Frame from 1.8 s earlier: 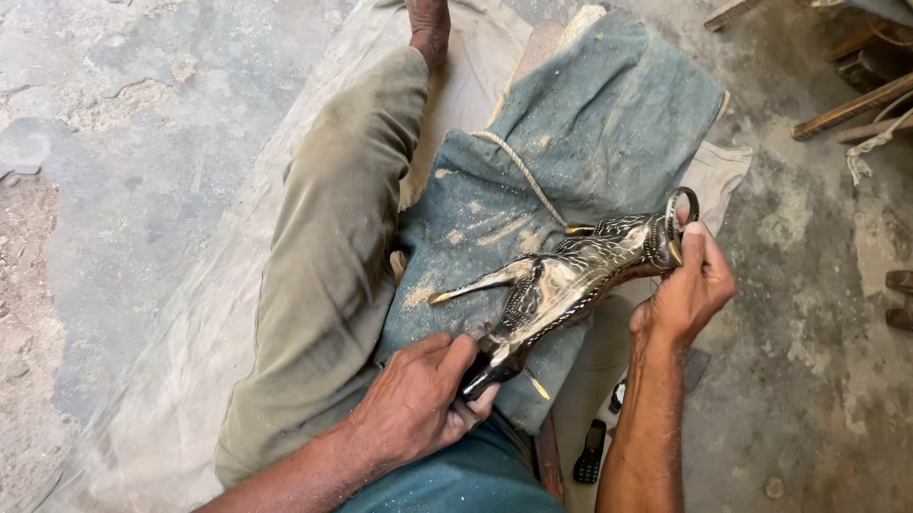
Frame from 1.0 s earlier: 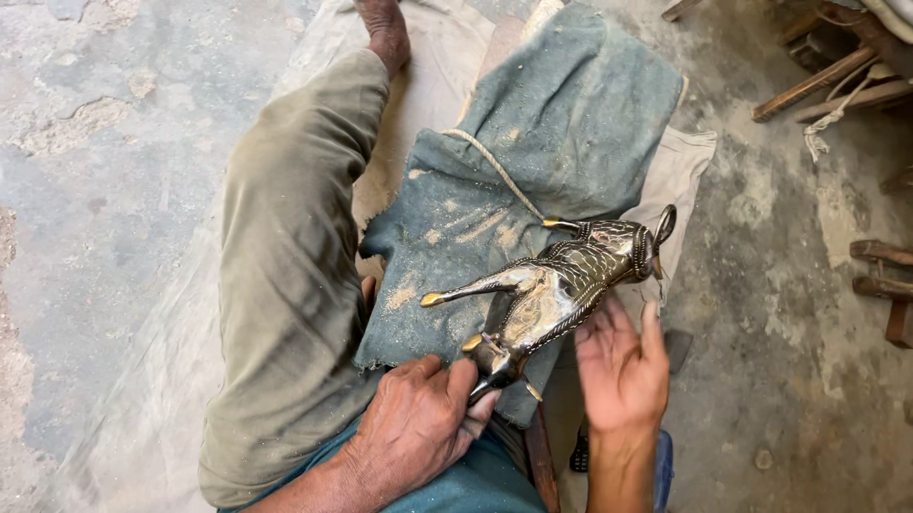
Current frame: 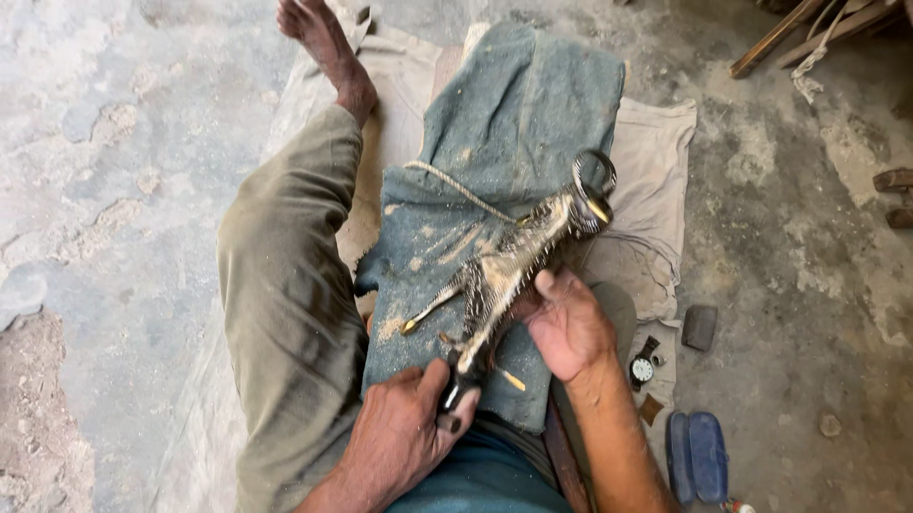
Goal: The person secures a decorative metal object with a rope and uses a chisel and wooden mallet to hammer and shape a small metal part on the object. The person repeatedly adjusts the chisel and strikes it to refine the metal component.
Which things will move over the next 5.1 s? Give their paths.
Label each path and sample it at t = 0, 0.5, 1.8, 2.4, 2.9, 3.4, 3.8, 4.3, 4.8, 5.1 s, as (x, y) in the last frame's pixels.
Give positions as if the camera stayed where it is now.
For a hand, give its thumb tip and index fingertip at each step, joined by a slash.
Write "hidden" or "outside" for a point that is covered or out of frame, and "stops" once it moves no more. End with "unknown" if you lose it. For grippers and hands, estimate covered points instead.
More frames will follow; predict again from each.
engraved metal bull figurine: (516, 266) (623, 296) (490, 254) (481, 225) (483, 218) (457, 228) (456, 230) (462, 236) stops
pale rope: (462, 191) (481, 212) (462, 343) (462, 288) (470, 254) (447, 210) (447, 215) (442, 220) (446, 229) (449, 232)
left hand: (475, 402)/(440, 395) (454, 225)/(462, 180) (471, 353)/(439, 338) (478, 309)/(447, 284) (483, 279)/(459, 249) (392, 215)/(409, 191) (430, 219)/(421, 200) (378, 190)/(384, 199) (387, 245)/(398, 247) (375, 224)/(380, 218)
right hand: (544, 277)/(532, 255) (681, 300)/(641, 224) (488, 276)/(493, 229) (502, 263)/(513, 218) (550, 283)/(589, 238) (448, 259)/(495, 190) (453, 269)/(515, 196) (456, 278)/(502, 217) (459, 278)/(469, 230) (461, 282)/(487, 224)

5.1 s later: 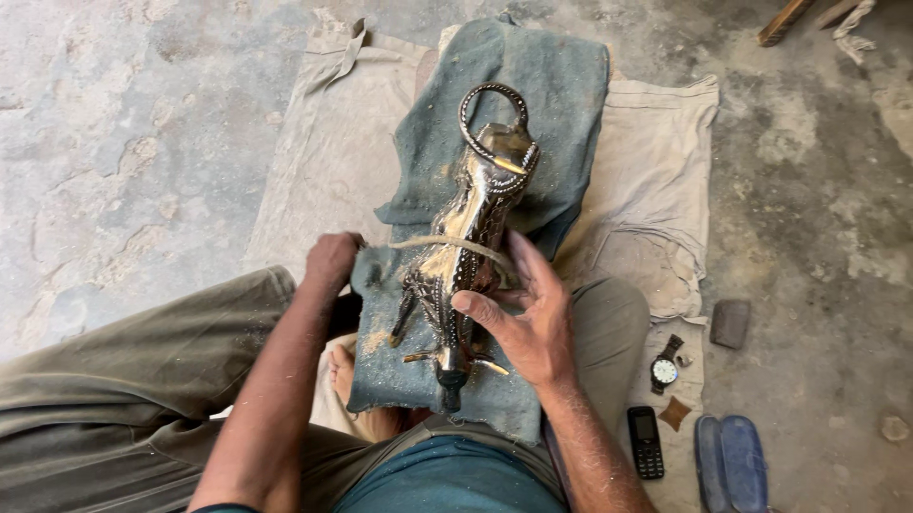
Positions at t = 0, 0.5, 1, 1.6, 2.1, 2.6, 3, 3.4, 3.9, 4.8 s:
engraved metal bull figurine: (468, 245) (489, 162) (489, 162) (489, 162) (489, 162) (489, 162) (489, 162) (489, 162) (489, 162) (489, 153)
pale rope: (449, 241) (497, 148) stops
small metal chisel: hidden hidden hidden hidden (418, 94) (435, 97) (429, 93) (430, 87) (415, 73) (440, 215)
dark wooden mallet stick: hidden hidden hidden hidden hidden (631, 370) (585, 224) (602, 186) (659, 141) (609, 385)
blue-green cloth: (482, 221) (478, 224) (479, 228) (496, 155) (508, 152) (497, 156) (496, 158) (496, 158) (492, 153) (492, 148)
wooden work stand: hidden hidden (429, 76) outside outside (463, 6) stops
left hand: (375, 236)/(381, 229) (387, 219)/(397, 210) (362, 352)/(385, 350) (389, 243)/(410, 250) (476, 43)/(455, 48) (488, 56)/(456, 86) (483, 51)/(460, 80) (496, 36)/(467, 73) (471, 33)/(459, 62) (456, 252)/(444, 242)
right hand: (459, 299)/(491, 228) (543, 348)/(563, 308) (492, 415)/(547, 354) (498, 350)/(542, 288) (484, 346)/(477, 335) (659, 366)/(660, 344) (600, 208)/(589, 201) (602, 152)/(591, 165) (660, 111)/(633, 126) (587, 410)/(624, 371)

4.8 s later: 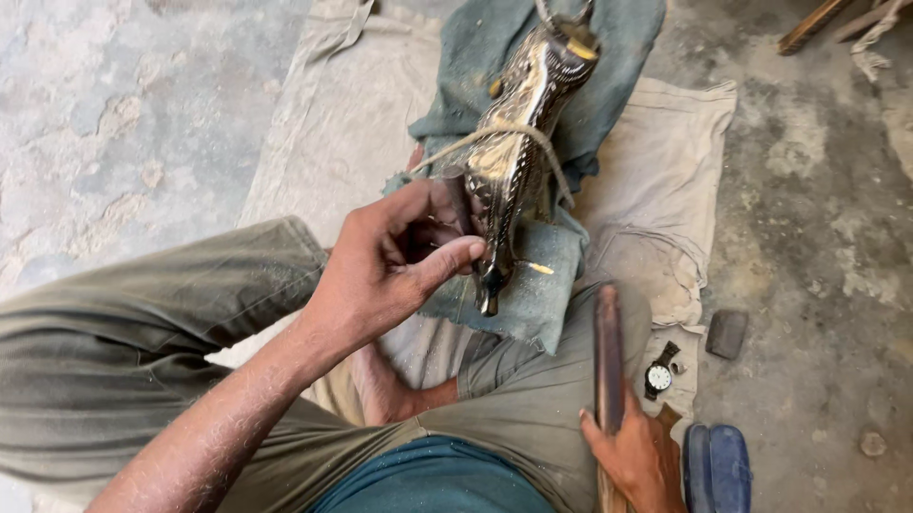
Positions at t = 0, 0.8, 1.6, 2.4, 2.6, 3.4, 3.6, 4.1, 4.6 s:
engraved metal bull figurine: (514, 143) (510, 141) (534, 166) (577, 285) (583, 297) (496, 351) (482, 331) (482, 342) (513, 309)
pale rope: (502, 130) (502, 130) (497, 317) (493, 200) (496, 265) (487, 273) (490, 240) (483, 264) (495, 229)
small metal chisel: (459, 207) (450, 122) hidden (434, 191) hidden hidden hidden hidden hidden
dark wooden mallet stick: (609, 392) (520, 411) (520, 411) (520, 411) (520, 411) (520, 411) (520, 411) (520, 411) hidden
left hand: (475, 248)/(461, 236) (502, 194)/(480, 112) (481, 353)/(480, 323) (485, 189)/(448, 210) (462, 324)/(460, 292) (455, 300)/(442, 265) (478, 251)/(462, 226) (485, 319)/(447, 305) (551, 309)/(488, 289)
right hand: (584, 416)/(623, 378) (547, 324)/(561, 294) outside (814, 287)/(826, 320) (766, 345)/(774, 356) (545, 493)/(528, 458) (506, 495)/(485, 445) (548, 469)/(483, 455) (515, 480)/(502, 448)

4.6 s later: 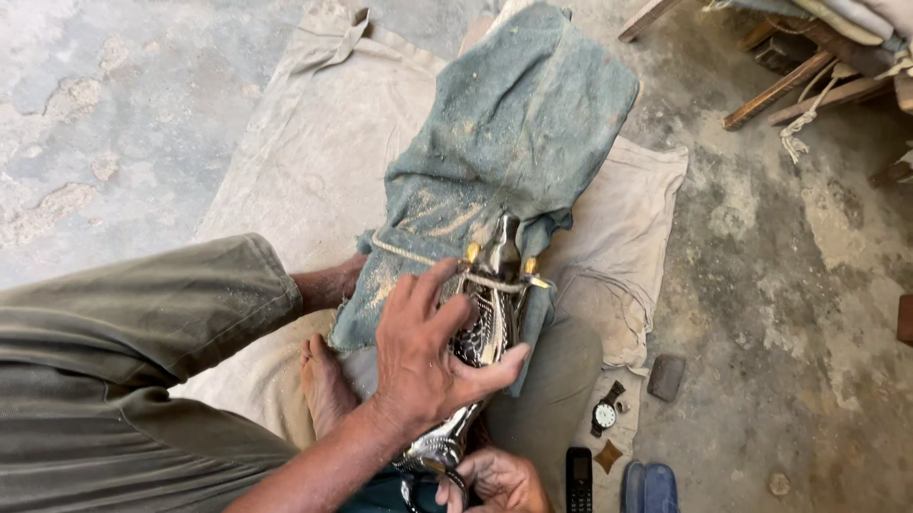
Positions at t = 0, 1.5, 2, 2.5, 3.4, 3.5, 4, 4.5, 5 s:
engraved metal bull figurine: (478, 349) (453, 306) stops
pale rope: (471, 276) (476, 234) stops
small metal chisel: hidden hidden (423, 183) (495, 162) (558, 224) (558, 227) (507, 186) (526, 194) (560, 229)
dark wooden mallet stick: hidden hidden hidden (492, 431) (710, 278) (709, 246) (619, 153) (668, 143) (688, 274)
blue-green cloth: (492, 178) (489, 170) (494, 158) stops
left hand: (513, 352)/(456, 327) (327, 325)/(316, 306) (435, 216)/(432, 196) (491, 197)/(496, 179) (524, 252)/(572, 205) (522, 253)/(574, 205) (503, 229)/(504, 185) (510, 233)/(520, 180) (535, 225)/(572, 211)
right hand: (462, 512)/(451, 479) (497, 79)/(550, 46) (604, 287)/(610, 274) (500, 410)/(511, 377) (631, 342)/(661, 310) (643, 332)/(652, 292) (684, 234)/(642, 204) (690, 247)/(671, 191) (658, 345)/(673, 293)

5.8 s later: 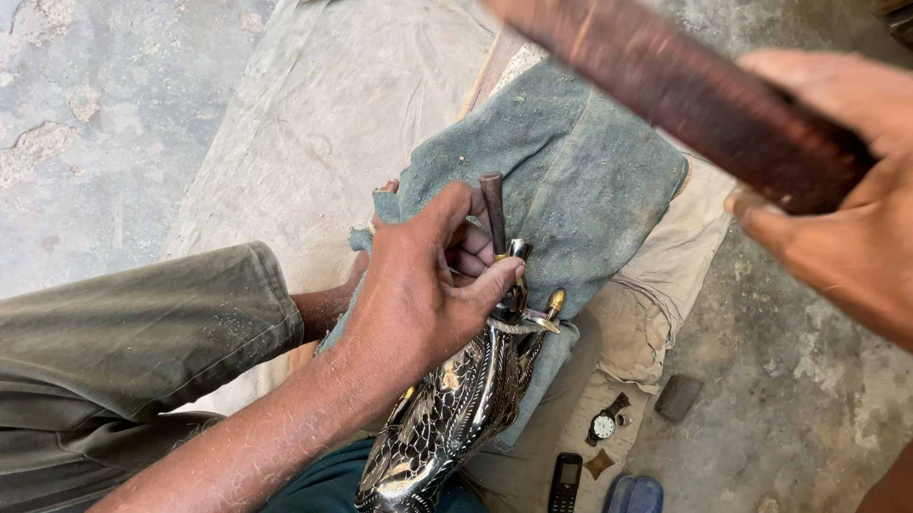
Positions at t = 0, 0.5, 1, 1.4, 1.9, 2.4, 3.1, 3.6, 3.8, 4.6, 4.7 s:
small metal chisel: (495, 215) (538, 222) (575, 238) (603, 265) (610, 293) (605, 349) (588, 247) (602, 270) (603, 281) (536, 215) (530, 216)
dark wooden mallet stick: (685, 100) (717, 122) (730, 277) (717, 339) (701, 377) (779, 458) (804, 433) (772, 357) (730, 359) (778, 111) (691, 187)
left hand: (517, 271)/(482, 244) (534, 282)/(527, 233) (553, 288)/(576, 219) (556, 304)/(604, 244) (562, 278)/(636, 268) (571, 304)/(629, 329) (549, 289)/(606, 230) (545, 300)/(628, 248) (546, 304)/(624, 252) (524, 275)/(531, 204) (521, 274)/(523, 198)
right hand: (748, 193)/(720, 109) (746, 246)/(722, 179) (745, 366)/(756, 286) (699, 418)/(725, 353) (641, 445)/(673, 420) (647, 433)/(681, 423) (714, 433)/(772, 400) (689, 414)/(713, 400) (705, 418)/(743, 361) (734, 246)/(726, 213) (746, 241)/(727, 191)

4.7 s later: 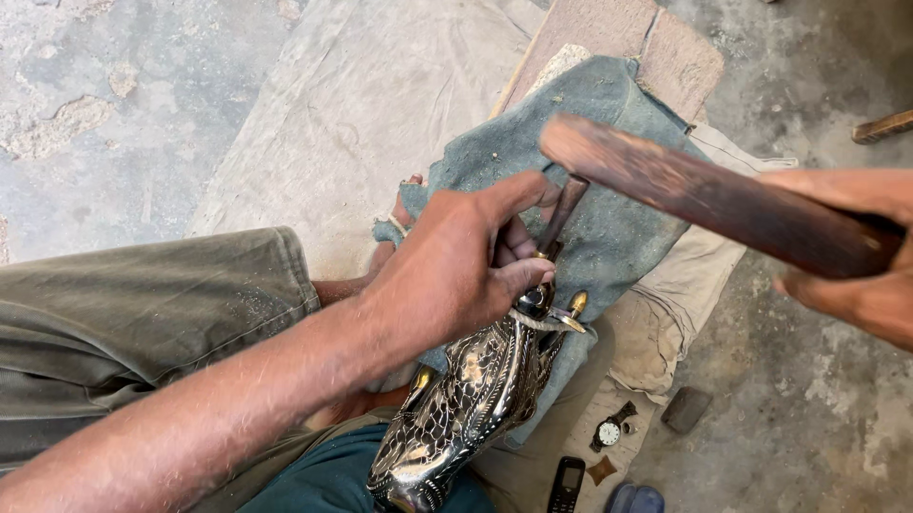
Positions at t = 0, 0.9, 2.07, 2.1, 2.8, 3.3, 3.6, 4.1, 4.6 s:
small metal chisel: (562, 214) (494, 243) (461, 245) (478, 237) (629, 236) (644, 281) (643, 287) (610, 220) (542, 192)
dark wooden mallet stick: (720, 197) (747, 65) (542, 146) (560, 118) (744, 346) (803, 390) (730, 356) (745, 246) (671, 111)
left hand: (549, 271)/(556, 196) (532, 282)/(491, 243) (529, 265)/(500, 252) (538, 262)/(510, 236) (585, 278)/(641, 225) (584, 296)/(664, 272) (603, 298)/(683, 266) (577, 257)/(611, 196) (548, 253)/(536, 197)
right hand: (775, 254)/(758, 203) (821, 127)/(779, 125) (701, 209)/(696, 119) (709, 208)/(706, 133) (674, 408)/(702, 372) (692, 413)/(734, 383) (697, 419)/(725, 374) (747, 338)/(759, 276) (752, 201)/(708, 138)

